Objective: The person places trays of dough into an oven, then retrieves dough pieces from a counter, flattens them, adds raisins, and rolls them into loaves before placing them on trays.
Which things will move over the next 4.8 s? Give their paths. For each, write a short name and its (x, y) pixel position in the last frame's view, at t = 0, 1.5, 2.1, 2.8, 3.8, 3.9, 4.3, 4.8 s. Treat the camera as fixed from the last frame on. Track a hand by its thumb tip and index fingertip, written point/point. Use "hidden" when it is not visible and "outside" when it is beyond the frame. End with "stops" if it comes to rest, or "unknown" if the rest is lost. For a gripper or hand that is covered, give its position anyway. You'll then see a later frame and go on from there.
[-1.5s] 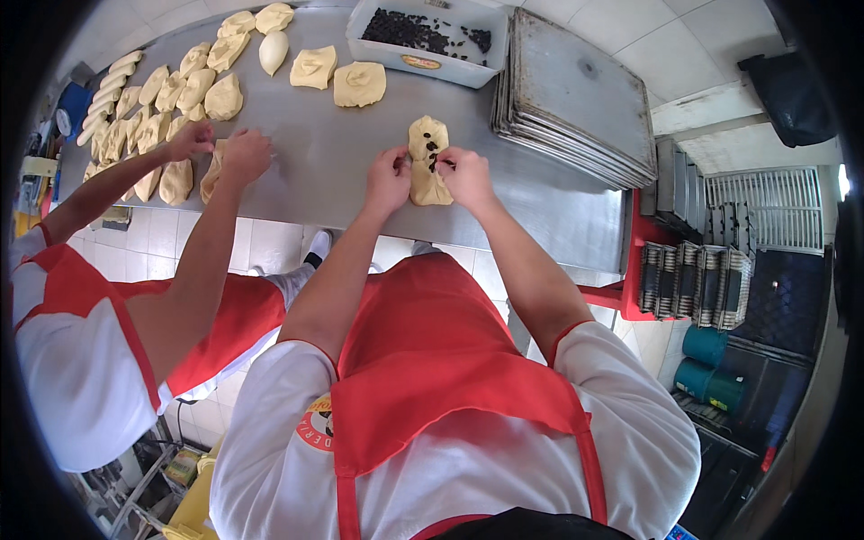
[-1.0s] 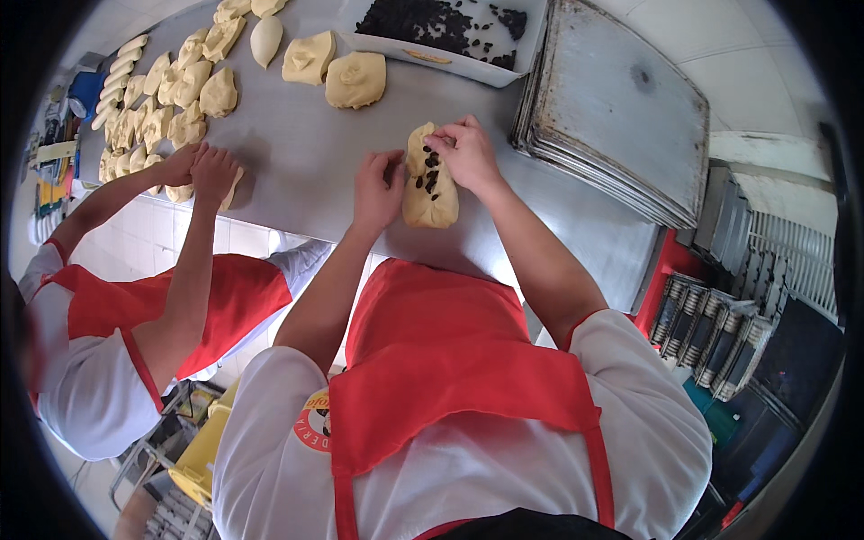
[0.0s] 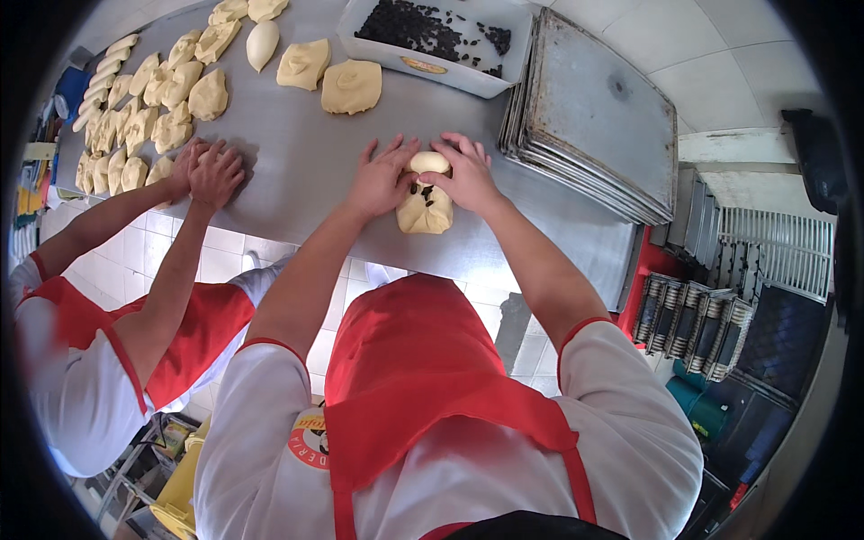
pale dough piece: (425, 193) (425, 193) (429, 202) (429, 188) (426, 213) (424, 196) (426, 198) (432, 218)
left hand: (416, 176)/(418, 148) (416, 204)/(399, 147) (414, 177)/(397, 138) (419, 212)/(406, 160) (409, 228)/(404, 190) (412, 217)/(404, 179) (419, 223)/(408, 182) (422, 234)/(400, 200)
right hand: (426, 182)/(438, 149) (424, 216)/(433, 170) (450, 177)/(458, 152) (430, 218)/(443, 171) (422, 237)/(446, 197) (422, 225)/(448, 188) (422, 227)/(449, 189) (441, 226)/(453, 202)

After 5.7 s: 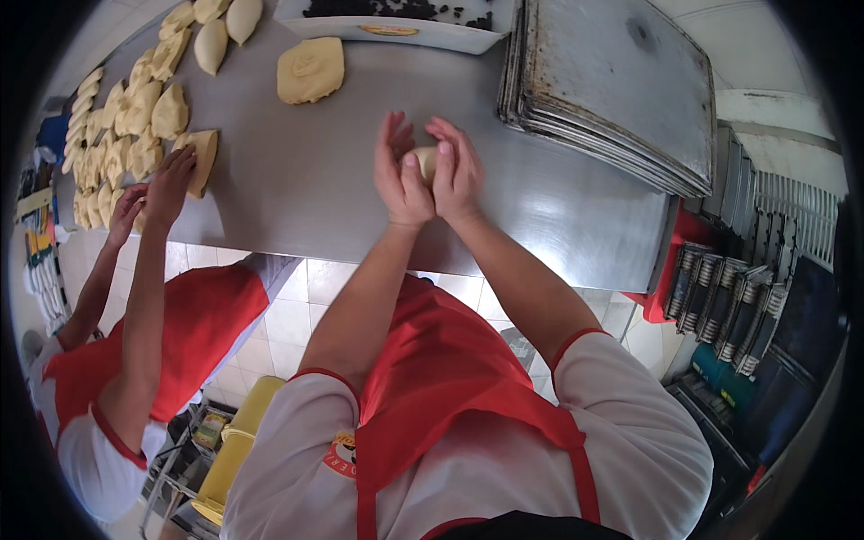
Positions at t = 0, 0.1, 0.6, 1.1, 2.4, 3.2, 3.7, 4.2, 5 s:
pale dough piece: (425, 162) (424, 148) (428, 161) (434, 160) (427, 154) (634, 229) (640, 237) stops
pale dough piece: (311, 70) (311, 70) (311, 70) (311, 70) (311, 70) (355, 130) (527, 209) (389, 237) (376, 166)
left hand: (411, 152)/(387, 113) (409, 135)/(387, 99) (429, 161)/(408, 112) (430, 162)/(416, 115) (404, 136)/(386, 88) (344, 101)/(346, 92) (499, 177)/(485, 146) (359, 198)/(375, 180) (375, 206)/(370, 181)
right hand: (443, 141)/(438, 122) (440, 127)/(438, 108) (438, 159)/(438, 132) (436, 158)/(447, 131) (443, 179)/(415, 157) (623, 241)/(651, 224) (520, 237)/(514, 181) (405, 197)/(414, 170) (390, 212)/(392, 195)

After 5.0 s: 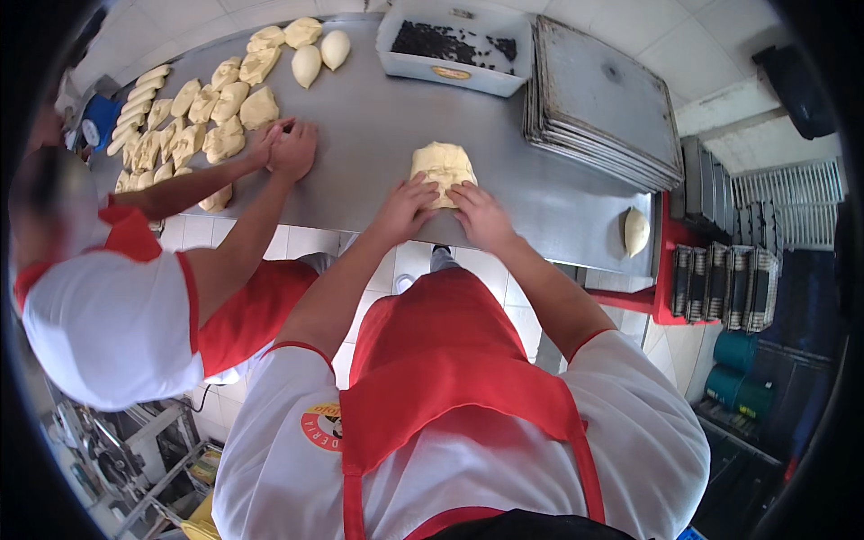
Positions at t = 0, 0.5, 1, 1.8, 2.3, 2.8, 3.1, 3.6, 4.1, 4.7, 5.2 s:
pinch of dark raisins: hidden hidden hidden hidden (451, 78) (460, 123) (442, 164) (437, 187) stops
left hand: (442, 201)/(435, 187) (426, 172)/(423, 153) (424, 171)/(426, 156) (425, 178)/(406, 152) (475, 183)/(451, 146) (415, 168)/(398, 146) (413, 174)/(410, 157) (411, 186)/(410, 176) (406, 182)/(402, 171) (464, 169)/(449, 134) (428, 164)/(422, 144)
right hand: (451, 208)/(452, 196) (456, 165)/(453, 158) (442, 185)/(435, 159) (457, 115)/(453, 112) (452, 83)/(448, 73) (448, 122)/(446, 118) (445, 167)/(441, 158) (451, 117)/(452, 114) (423, 59)/(423, 57) (474, 143)/(472, 139) (446, 165)/(449, 142)

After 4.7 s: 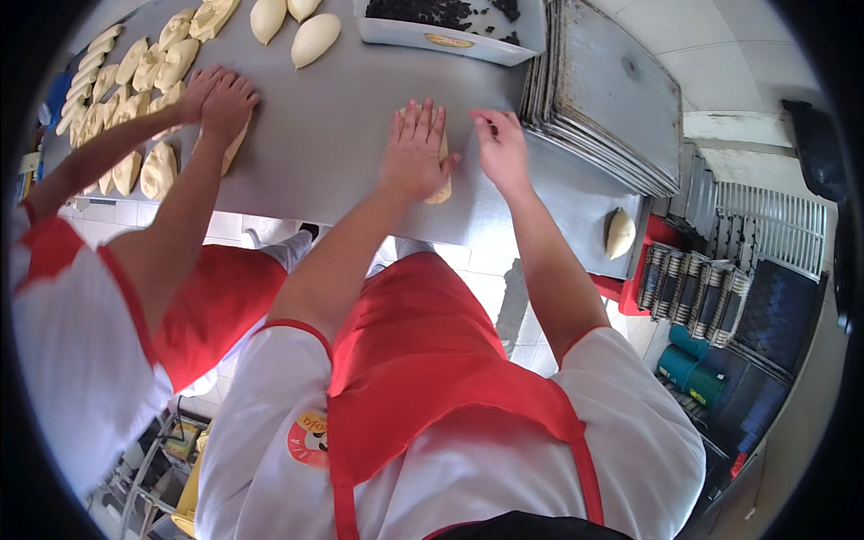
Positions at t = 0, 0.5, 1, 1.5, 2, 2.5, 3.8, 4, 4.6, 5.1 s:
pale dough piece: (432, 169) (424, 167) (425, 172) (426, 175) (444, 158) (427, 178) (423, 184) (428, 204) (440, 181) (447, 141)
left hand: (455, 150)/(442, 107) (412, 140)/(409, 115) (405, 187)/(401, 130) (412, 195)/(410, 129) (441, 133)/(420, 105) (412, 195)/(405, 146) (417, 199)/(401, 154) (420, 211)/(398, 180) (431, 169)/(414, 129) (445, 147)/(438, 110)
right hand: (472, 122)/(470, 116) (434, 143)/(442, 116) (427, 191)/(430, 150) (425, 199)/(433, 143) (459, 123)/(470, 116) (429, 210)/(439, 153) (421, 207)/(450, 166) (446, 207)/(452, 185) (459, 164)/(450, 147) (457, 148)/(455, 128)

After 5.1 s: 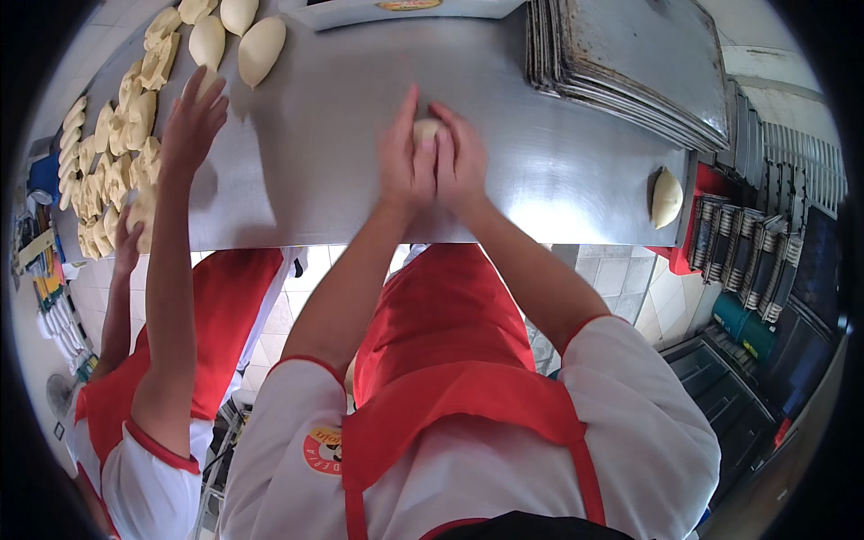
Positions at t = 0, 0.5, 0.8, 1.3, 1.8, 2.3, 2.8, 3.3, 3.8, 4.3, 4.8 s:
pale dough piece: (428, 134) (421, 107) (430, 130) (432, 158) (590, 210) (644, 194) stops
pale dough piece: (159, 61) (159, 61) (159, 61) (159, 61) (159, 61) (159, 61) (159, 61) (162, 59) (202, 45) (345, 149) (384, 148)
left hand: (428, 140)/(412, 95) (422, 105)/(400, 64) (431, 132)/(412, 84) (437, 159)/(417, 103) (319, 299)/(285, 271) (402, 260)/(367, 220) (342, 213)/(318, 187) (181, 68)/(175, 45) (166, 58)/(186, 24) (347, 134)/(329, 137) (370, 127)/(367, 135)
right hand: (445, 135)/(440, 110) (438, 102)/(440, 80) (441, 128)/(443, 100) (437, 170)/(421, 138) (621, 210)/(579, 175) (631, 211)/(661, 179) (628, 210)/(642, 191) (477, 187)/(479, 151) (325, 60)/(333, 13) (390, 115)/(369, 112) (393, 153)/(417, 142)

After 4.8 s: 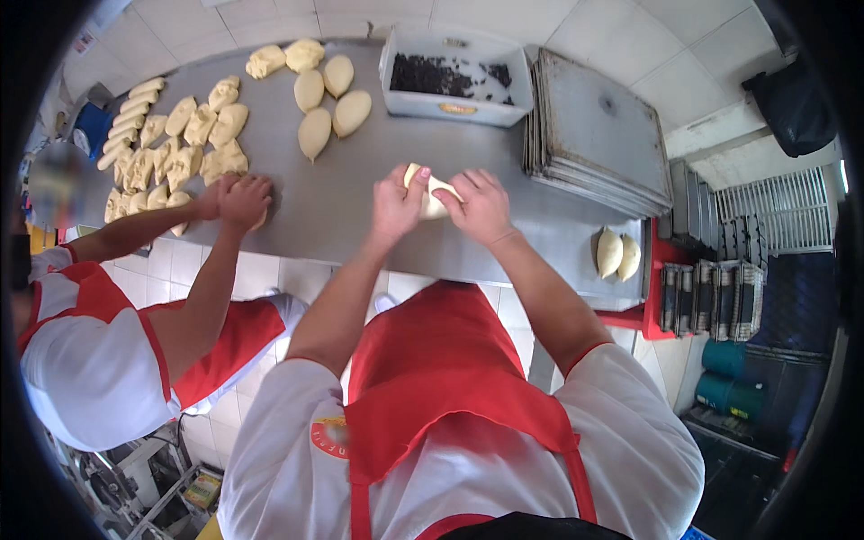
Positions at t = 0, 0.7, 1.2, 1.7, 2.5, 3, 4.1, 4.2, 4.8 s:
pale dough piece: (432, 193) (426, 205) (423, 209) (423, 201) (423, 212) (423, 215) (423, 207) stops
left hand: (423, 179)/(416, 188) (404, 191)/(403, 179) (408, 207)/(405, 185) (415, 235)/(415, 219) (406, 193)/(406, 173) (446, 206)/(416, 173) (389, 223)/(378, 203) (390, 224)/(379, 204) (398, 197)/(387, 178)
right hand: (436, 199)/(449, 198) (447, 178)/(442, 168) (436, 209)/(428, 193) (438, 236)/(429, 217) (423, 195)/(422, 191) (415, 116)/(406, 106) (431, 194)/(429, 190) (431, 198)/(429, 194) (441, 192)/(435, 186)

